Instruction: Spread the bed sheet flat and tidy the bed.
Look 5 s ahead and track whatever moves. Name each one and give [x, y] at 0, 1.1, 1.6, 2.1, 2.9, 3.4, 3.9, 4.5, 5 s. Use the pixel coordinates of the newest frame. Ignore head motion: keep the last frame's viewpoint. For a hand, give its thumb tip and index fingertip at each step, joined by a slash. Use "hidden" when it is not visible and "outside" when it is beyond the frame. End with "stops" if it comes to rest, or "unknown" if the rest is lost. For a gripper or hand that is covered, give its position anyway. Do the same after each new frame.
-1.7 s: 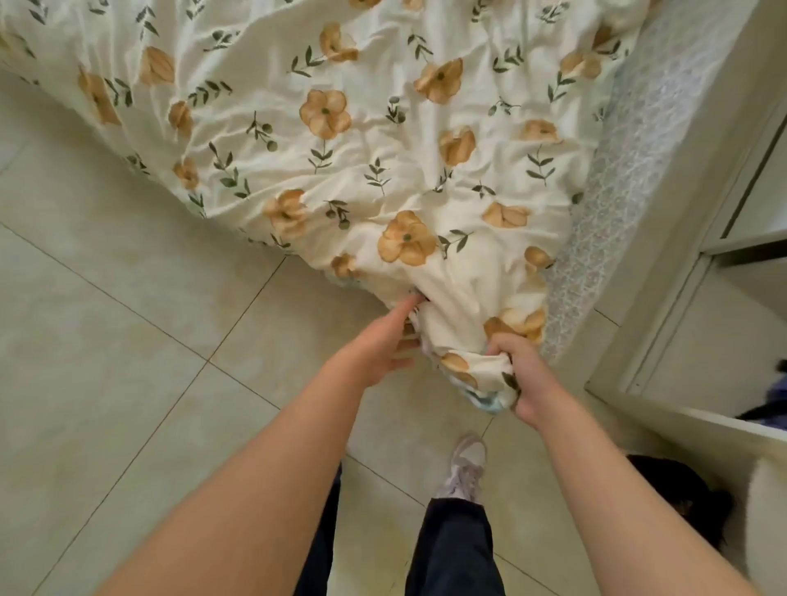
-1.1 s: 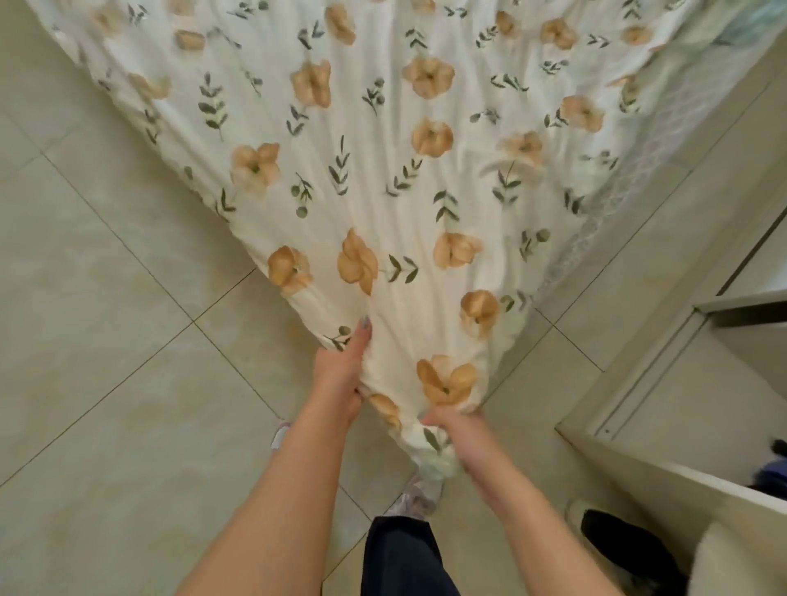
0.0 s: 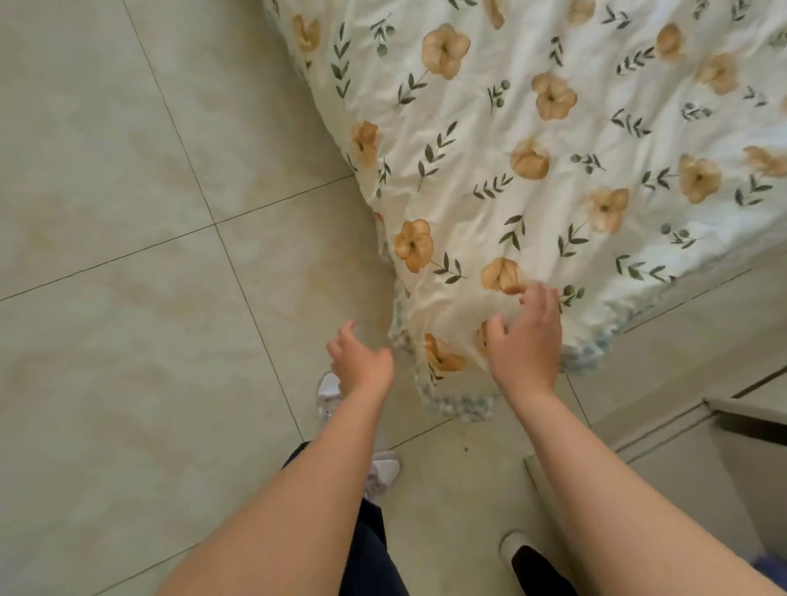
floral bed sheet: [541, 160] [460, 126] [478, 115] [537, 116] [597, 152] [620, 136] [648, 111] [661, 95] [720, 106]
left hand: [376, 350]/[355, 321] [351, 112]/[331, 83] [359, 204]/[365, 195] [479, 332]/[486, 275] [544, 363]/[557, 336] [582, 362]/[587, 363] [691, 277]/[704, 245] [717, 252]/[728, 212] [716, 268]/[717, 222]
right hand: [502, 314]/[509, 294] [375, 280]/[378, 288] [413, 177]/[410, 153] [545, 346]/[556, 316] [673, 283]/[672, 283] [674, 326]/[674, 323] [755, 259]/[761, 248] outside/[779, 186] outside

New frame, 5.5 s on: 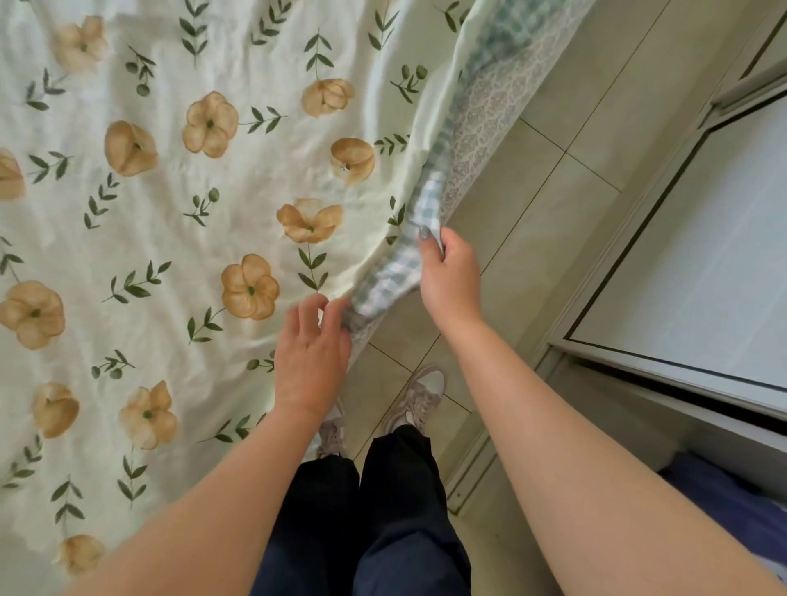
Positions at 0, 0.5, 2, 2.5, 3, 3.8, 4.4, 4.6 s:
floral bed sheet: [184, 234] [179, 233] [236, 80] [253, 76] [285, 65] outside outside outside
left hand: [338, 333]/[336, 300] [336, 341]/[328, 338] [479, 152]/[491, 113] [455, 40]/[456, 43] [495, 56]/[503, 48] outside outside outside
right hand: [425, 229]/[435, 261] [420, 241]/[420, 263] [532, 74]/[524, 59] outside outside outside outside outside

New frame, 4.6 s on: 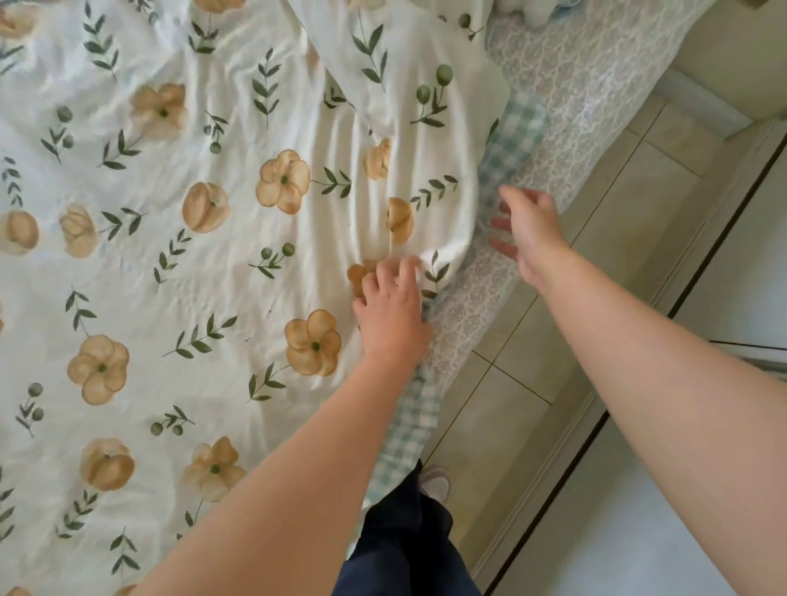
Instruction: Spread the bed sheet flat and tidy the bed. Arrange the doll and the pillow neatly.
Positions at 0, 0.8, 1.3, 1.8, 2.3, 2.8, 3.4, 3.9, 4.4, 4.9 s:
floral bed sheet: [209, 270] [258, 237] [262, 232] [246, 221] [240, 180] stops
large round peach plush doll: hidden outside outside outside outside outside outside outside [133, 16] [151, 162]
small white plush toy: [535, 10] [535, 10] [535, 10] [535, 10] [535, 10] outside [544, 33] outside [312, 95] [346, 155]
left hand: [417, 311]/[414, 259] [441, 333]/[467, 300] [421, 268]/[422, 217] [441, 205]/[450, 183] [536, 76]/[550, 50] outside outside outside [325, 18]/[276, 62] [394, 47]/[379, 31]
right hand: [498, 185]/[505, 193] [571, 134]/[577, 152] [477, 159]/[458, 116] [535, 132]/[518, 140] outside/[665, 6] outside outside outside outside outside

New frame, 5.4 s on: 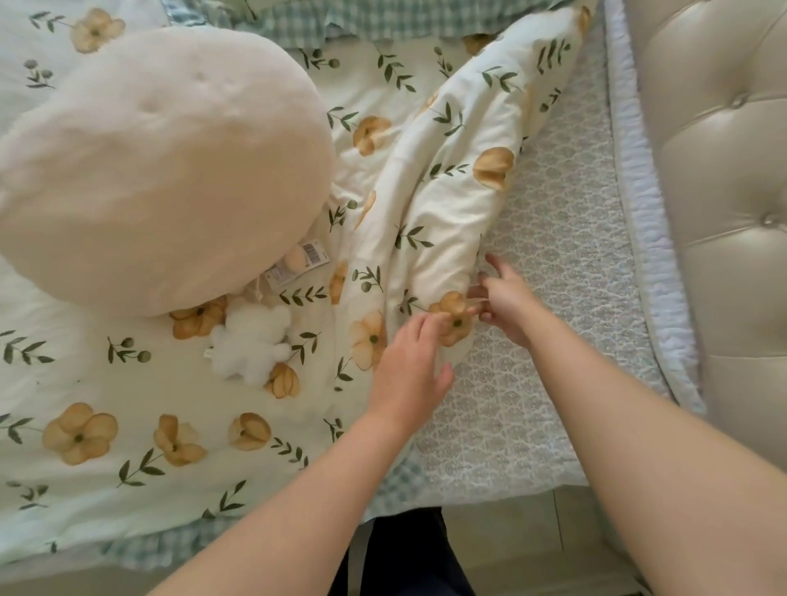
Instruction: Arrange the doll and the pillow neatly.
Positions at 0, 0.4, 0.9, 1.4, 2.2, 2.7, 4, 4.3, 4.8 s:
floral bed sheet: [295, 344] [305, 310] [344, 275] [370, 270] [439, 259] [431, 263] [382, 138] stops
floral pillow with checkered ruffle: [357, 15] [357, 15] [357, 15] [357, 15] [357, 15] [357, 15] [357, 15] [357, 15] outside
left hand: [453, 364]/[445, 313] [399, 323]/[398, 291] [429, 356]/[452, 338] [489, 358]/[485, 298] [564, 432]/[598, 394] [555, 472]/[543, 433] [355, 119]/[332, 102] [335, 120]/[333, 86] [336, 128]/[331, 87]
right hand: [479, 274]/[480, 255] [454, 267]/[444, 261] [518, 225]/[476, 246] [555, 299]/[585, 291] [678, 375]/[681, 330] [599, 396]/[595, 359] [469, 138]/[471, 103] [346, 55]/[349, 42] outside/[316, 1]

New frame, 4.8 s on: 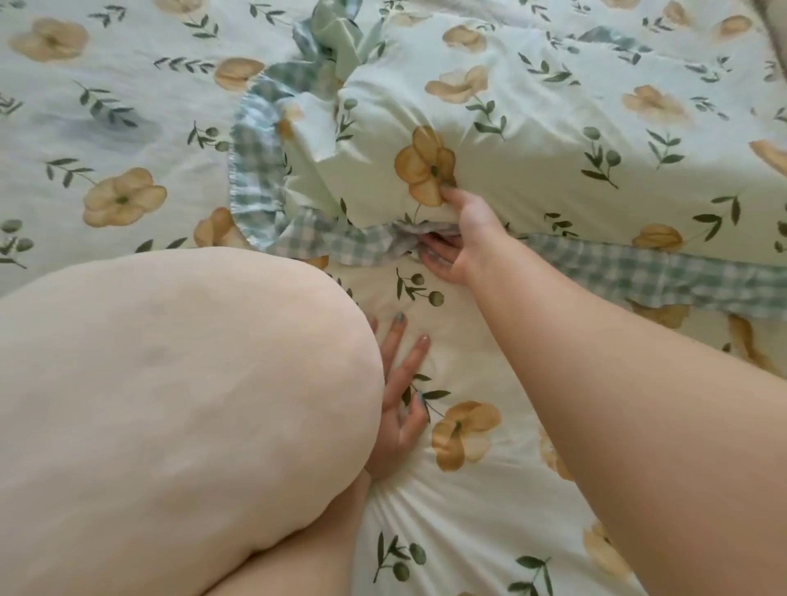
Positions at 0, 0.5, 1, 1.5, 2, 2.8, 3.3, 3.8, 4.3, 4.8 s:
floral pillow with checkered ruffle: [529, 154] [556, 180] [625, 331] [718, 354] [648, 406] [612, 390] stops
left hand: [418, 393]/[425, 333] [417, 391]/[419, 336] [434, 371]/[432, 343] outside/[697, 403] outside/[694, 519] outside outside/[786, 480] outside/[784, 387] outside [718, 344]/[729, 290]
right hand: [434, 186]/[432, 211] [555, 280]/[556, 279] outside outside outside outside outside outside outside outside

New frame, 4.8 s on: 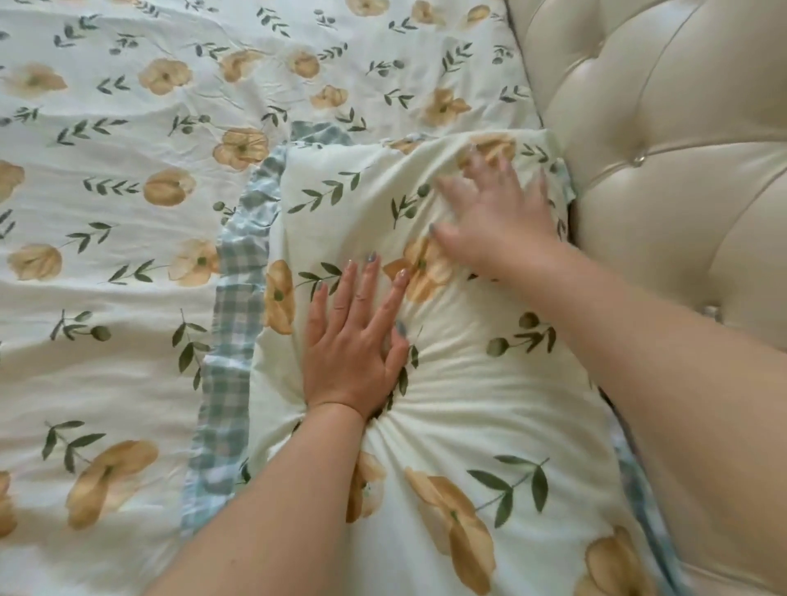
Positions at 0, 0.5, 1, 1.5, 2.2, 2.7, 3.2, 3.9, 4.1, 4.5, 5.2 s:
left hand: [394, 328]/[398, 272] [392, 324]/[397, 269] [389, 325]/[392, 271] [399, 330]/[402, 276] [414, 207]/[415, 158] [455, 131]/[461, 84] [419, 226]/[406, 174] [410, 321]/[413, 265] [445, 397]/[443, 310] [404, 478]/[396, 385] outside/[380, 558]
right hand: [443, 200]/[450, 147] [460, 190]/[478, 163] [481, 165]/[505, 97] [467, 307]/[482, 247] [466, 306]/[480, 251] [468, 304]/[482, 249] [466, 305]/[479, 252] [485, 329]/[505, 261] [478, 350]/[490, 288] [455, 463]/[475, 383] outside/[520, 518]

